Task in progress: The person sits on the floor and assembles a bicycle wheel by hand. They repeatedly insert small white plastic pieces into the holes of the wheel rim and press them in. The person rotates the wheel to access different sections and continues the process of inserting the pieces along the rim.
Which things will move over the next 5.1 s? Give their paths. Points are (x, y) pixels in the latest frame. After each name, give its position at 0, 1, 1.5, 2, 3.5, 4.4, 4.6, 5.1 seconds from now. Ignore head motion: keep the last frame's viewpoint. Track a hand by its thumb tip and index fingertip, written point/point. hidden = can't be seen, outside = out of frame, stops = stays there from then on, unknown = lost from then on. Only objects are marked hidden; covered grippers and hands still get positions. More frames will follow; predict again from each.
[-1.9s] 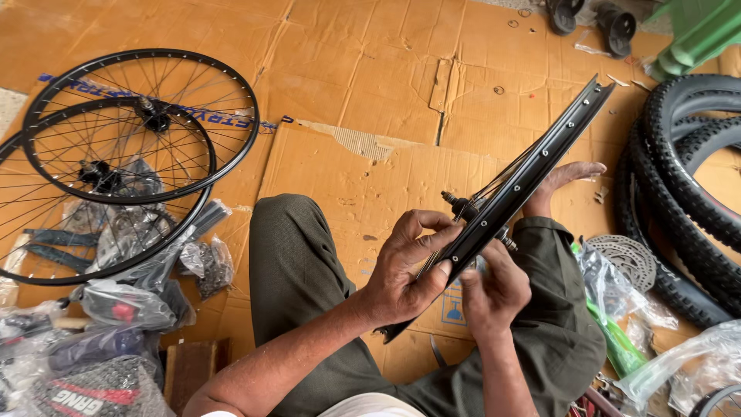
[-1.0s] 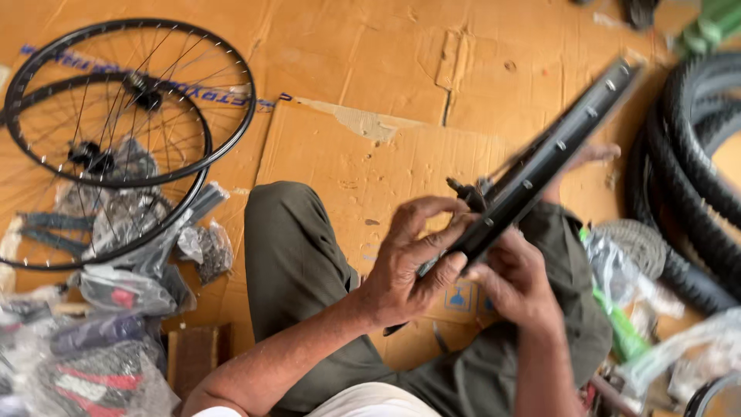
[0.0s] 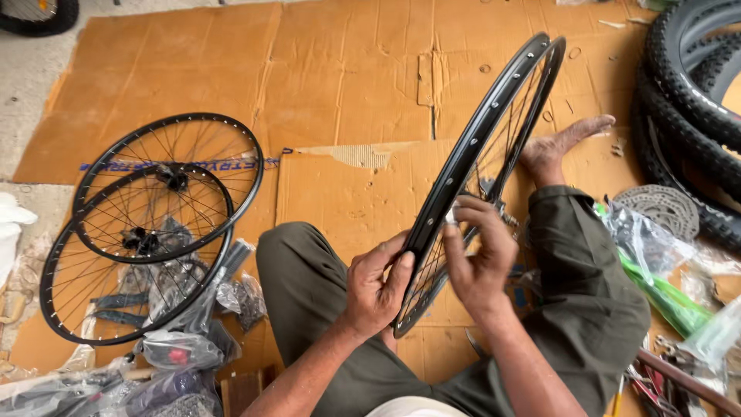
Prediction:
black spoked bicycle wheel: (477, 195) (469, 222) (441, 209) (467, 211) (438, 222) (449, 219) (463, 214) (446, 224)
small round silver spoke key: (453, 214) (427, 233) (415, 241) hidden hidden hidden hidden hidden
left hand: (407, 260)/(415, 238) (414, 274)/(408, 250) (364, 258)/(367, 251) (404, 278)/(409, 250) (404, 266)/(405, 231) (411, 273)/(410, 255) (406, 261)/(394, 225) (419, 268)/(422, 234)
right hand: (450, 223)/(457, 214) (427, 274)/(429, 259) (402, 267)/(427, 234) (425, 253)/(427, 247) (434, 250)/(423, 234) (439, 280)/(417, 264) (422, 260)/(429, 232) (448, 263)/(440, 232)

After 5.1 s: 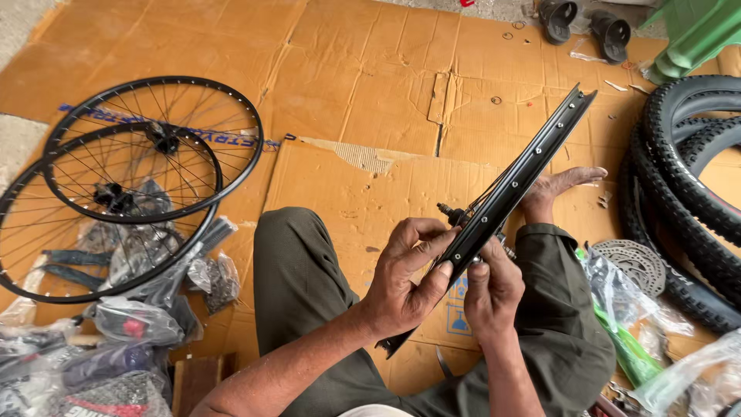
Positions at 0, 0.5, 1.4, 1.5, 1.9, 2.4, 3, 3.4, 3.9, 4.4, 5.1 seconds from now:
black spoked bicycle wheel: (482, 225) (472, 221) (480, 225) (477, 224) (469, 220) (471, 223) (489, 217) (499, 227) (516, 218) (498, 218) (482, 214)
left hand: (449, 265)/(458, 232) (442, 268)/(453, 234) (426, 270)/(435, 244) (431, 268)/(440, 238) (428, 265)/(436, 234) (428, 262)/(434, 235) (432, 267)/(432, 231) (443, 273)/(434, 253) (435, 265)/(433, 250) (445, 271)/(456, 244) (437, 268)/(444, 235)
right hand: (476, 266)/(469, 233) (477, 269)/(466, 242) (464, 256)/(462, 229) (484, 231)/(472, 223) (451, 260)/(445, 246) (431, 276)/(444, 239) (422, 243)/(453, 262) (458, 277)/(447, 235) (463, 256)/(489, 238) (463, 246)/(482, 222) (484, 245)/(491, 233)

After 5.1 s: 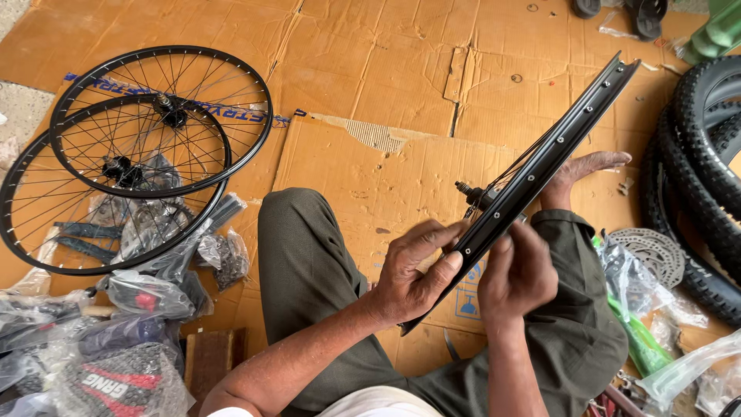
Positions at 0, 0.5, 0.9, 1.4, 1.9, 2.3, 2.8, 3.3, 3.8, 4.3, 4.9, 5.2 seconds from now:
black spoked bicycle wheel: (507, 202) (514, 204) (516, 208) (506, 207) (507, 208) (496, 210) (496, 210) (496, 207) (507, 204) (525, 214) (514, 214) (504, 210)
small round silver spoke key: hidden (499, 234) (488, 247) (497, 238) (508, 230) (516, 222) (490, 261) hidden hidden hidden hidden hidden
left hand: (458, 256)/(466, 223) (459, 254)/(470, 227) (455, 250)/(466, 229) (463, 262)/(473, 231) (459, 268)/(457, 235) (450, 256)/(460, 225) (458, 252)/(472, 219) (460, 241)/(469, 219) (471, 248)/(462, 212) (481, 264)/(478, 243) (468, 257)/(485, 222) (466, 260)/(486, 221)
right hand: (506, 234)/(515, 221) (494, 243)/(512, 225) (502, 250)/(505, 235) (498, 256)/(482, 241) (473, 234)/(497, 259) (506, 231)/(506, 222) (475, 243)/(478, 228) (475, 230)/(466, 208) (467, 220)/(486, 228) (489, 268)/(466, 242) (490, 258)/(514, 233) (501, 253)/(490, 238)

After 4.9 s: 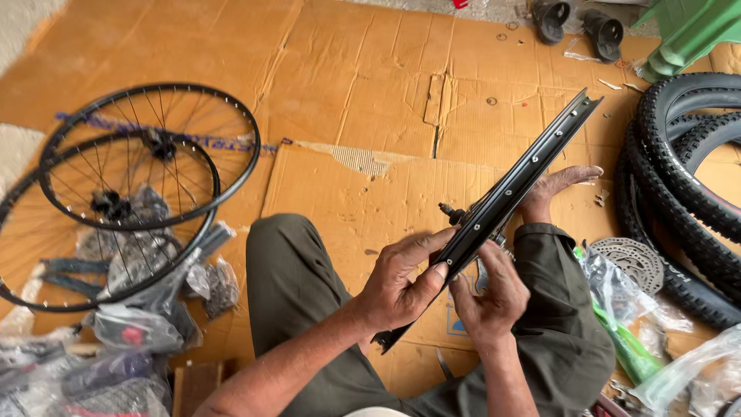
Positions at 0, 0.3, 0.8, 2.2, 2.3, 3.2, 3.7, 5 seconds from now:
black spoked bicycle wheel: (484, 222) (476, 220) (470, 216) (517, 221) (505, 221) (502, 236) (495, 235) (476, 219)
small round silver spoke key: hidden hidden (482, 253) (479, 240) (524, 251) hidden hidden hidden
left hand: (442, 267)/(456, 232) (440, 271)/(456, 231) (421, 275)/(431, 250) (468, 242)/(481, 235) (471, 223)/(483, 227) (466, 259)/(466, 210) (467, 189)/(445, 206) (481, 157)/(493, 116)
right hand: (465, 267)/(486, 241) (476, 261)/(465, 247) (471, 264)/(483, 246) (474, 252)/(481, 240) (510, 257)/(510, 243) (491, 267)/(518, 239) (520, 229)/(518, 229) (503, 217)/(489, 225)

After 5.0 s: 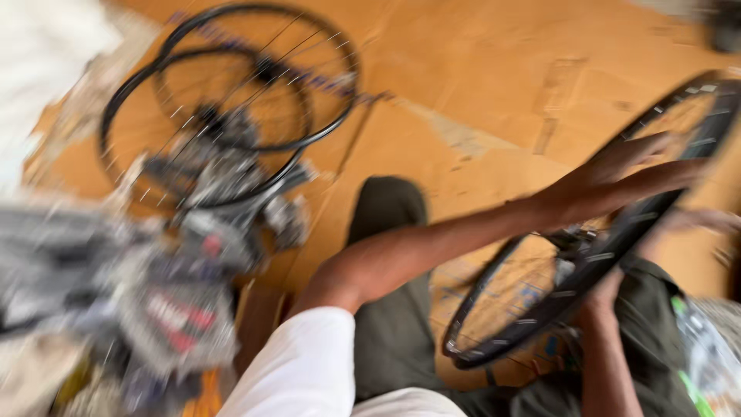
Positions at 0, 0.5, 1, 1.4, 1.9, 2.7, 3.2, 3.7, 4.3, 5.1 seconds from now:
black spoked bicycle wheel: (585, 237) (482, 181) (222, 56) (158, 141) hidden hidden (213, 204) stops
black spoked bicycle wheel: outside outside outside outside outside outside hidden hidden (507, 248) (519, 243)
small round silver spoke key: hidden hidden (514, 297) (515, 293) outside hidden hidden hidden (581, 195) (563, 360)
flat steel wrench: hidden hidden (569, 281) (569, 281) (569, 281) (569, 281) (569, 281) (569, 281) (562, 283) (554, 285)
left hand: (648, 173)/(661, 131) (478, 37)/(487, 31) (81, 7)/(85, 11) (126, 155)/(128, 150) (422, 162)/(420, 163) (533, 223)/(543, 186) (570, 254)/(570, 180) (498, 312)/(523, 200) (532, 282)/(521, 166) (518, 228)/(534, 152)
right hand: (607, 242)/(586, 246) (588, 242)/(577, 258) (495, 293)/(502, 297) (494, 287)/(502, 284) outside outside unknown

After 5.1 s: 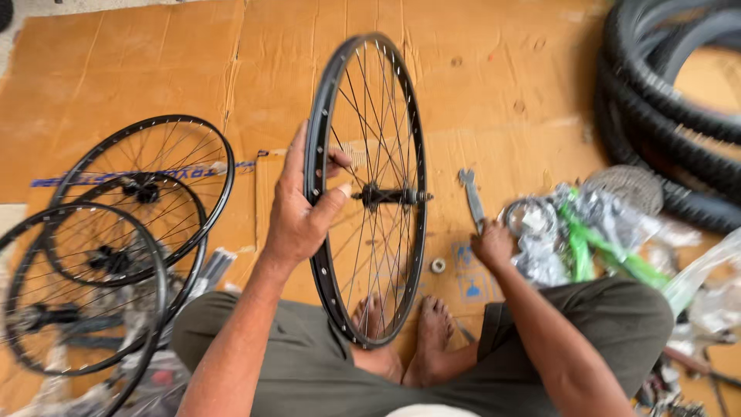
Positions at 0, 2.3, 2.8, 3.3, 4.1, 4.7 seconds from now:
black spoked bicycle wheel: (373, 195) (428, 142) (425, 134) (422, 127) (409, 148) (438, 128)
flat steel wrench: (475, 204) (397, 307) (476, 185) (419, 160) (419, 160) hidden
left hand: (340, 187)/(314, 117) outside unknown
right hand: (474, 235)/(480, 223) (447, 335)/(449, 332) (508, 269)/(516, 269) (446, 289)/(444, 279) (515, 174)/(496, 178) (499, 132)/(481, 145)

